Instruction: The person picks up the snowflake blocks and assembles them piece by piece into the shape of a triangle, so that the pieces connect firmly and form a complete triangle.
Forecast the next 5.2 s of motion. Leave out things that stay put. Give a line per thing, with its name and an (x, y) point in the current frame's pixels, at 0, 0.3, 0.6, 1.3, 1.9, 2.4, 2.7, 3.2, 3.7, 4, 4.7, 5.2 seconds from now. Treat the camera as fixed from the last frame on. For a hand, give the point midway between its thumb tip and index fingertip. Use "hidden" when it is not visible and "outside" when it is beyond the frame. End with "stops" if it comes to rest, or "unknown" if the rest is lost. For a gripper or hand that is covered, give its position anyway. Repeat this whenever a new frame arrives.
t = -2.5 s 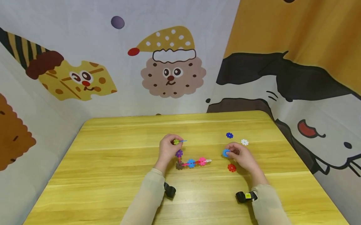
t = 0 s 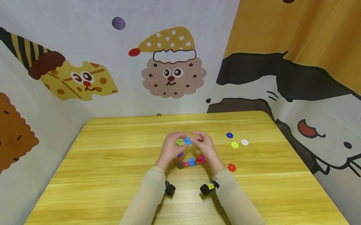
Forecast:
multicolored snowflake block chain: (181, 165) (180, 166) (181, 169) (182, 170) (182, 170) (181, 170) (181, 170) (181, 170) (181, 171) (180, 171) (178, 171) (177, 171)
light blue snowflake block: (188, 141) (187, 141) (185, 142) (180, 142) stops
red snowflake block: (232, 168) (232, 168) (232, 168) (232, 168) (232, 168) (232, 164) (232, 163) (213, 153) (193, 142) (188, 141) stops
right hand: (192, 136) (191, 137) (192, 138) (227, 153) (232, 167) (233, 166) (233, 163) (215, 151) (196, 141) (191, 140) (190, 140) (188, 141)

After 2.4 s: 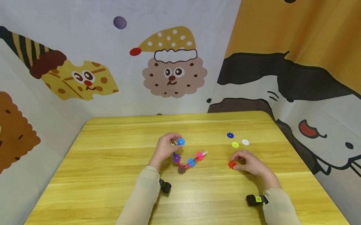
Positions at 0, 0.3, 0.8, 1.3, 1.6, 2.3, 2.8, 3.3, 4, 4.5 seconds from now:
red snowflake block: (232, 164) (233, 162) (214, 153) (194, 142) (189, 140) (190, 139) (188, 140) (185, 139) (181, 141) (182, 142)
right hand: (234, 166) (234, 163) (216, 151) (197, 141) (192, 140) (190, 140) (189, 141) (191, 139) (234, 141) (250, 140)

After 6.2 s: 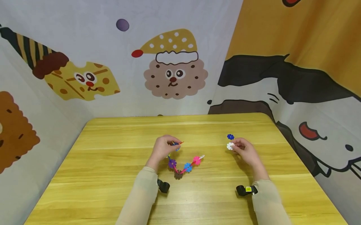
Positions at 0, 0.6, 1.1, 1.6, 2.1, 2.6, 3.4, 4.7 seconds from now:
white snowflake block: (231, 146) (200, 144) (190, 143) (189, 143) (188, 142) (187, 142) (184, 142) (183, 143)
right hand: (233, 145) (203, 142) (192, 140) (189, 139) (190, 138) (191, 138) (224, 140) (238, 146)

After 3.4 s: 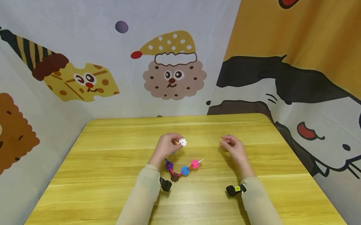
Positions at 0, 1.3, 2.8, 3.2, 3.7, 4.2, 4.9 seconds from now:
yellow snowflake block: hidden (234, 146) (193, 142) stops
right hand: (223, 140) (237, 146) (196, 141) (192, 142) stops

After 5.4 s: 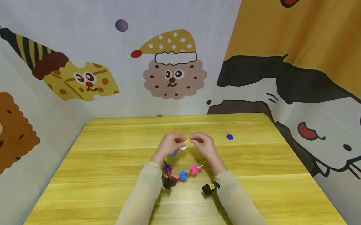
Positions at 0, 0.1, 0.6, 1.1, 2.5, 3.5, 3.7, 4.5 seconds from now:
dark blue snowflake block: (230, 137) (230, 137) (230, 137) (230, 137) (229, 140) (193, 140) (191, 140) (190, 142)
right hand: (191, 139) (193, 139) (222, 138) (233, 138) (230, 140) (195, 139) (192, 138) (191, 140)

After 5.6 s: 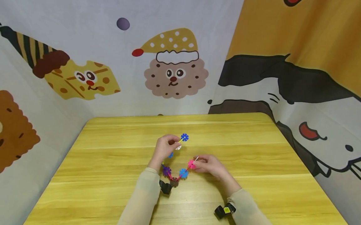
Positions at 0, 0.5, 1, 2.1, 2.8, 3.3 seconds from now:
multicolored snowflake block chain: (175, 182) (187, 178) (187, 179) (189, 178) (193, 177) (193, 178)
light blue snowflake block: (171, 155) (172, 158) (172, 159) (172, 160) stops
right hand: (195, 161) (191, 149) (187, 149) (185, 149) (189, 151) (191, 154)

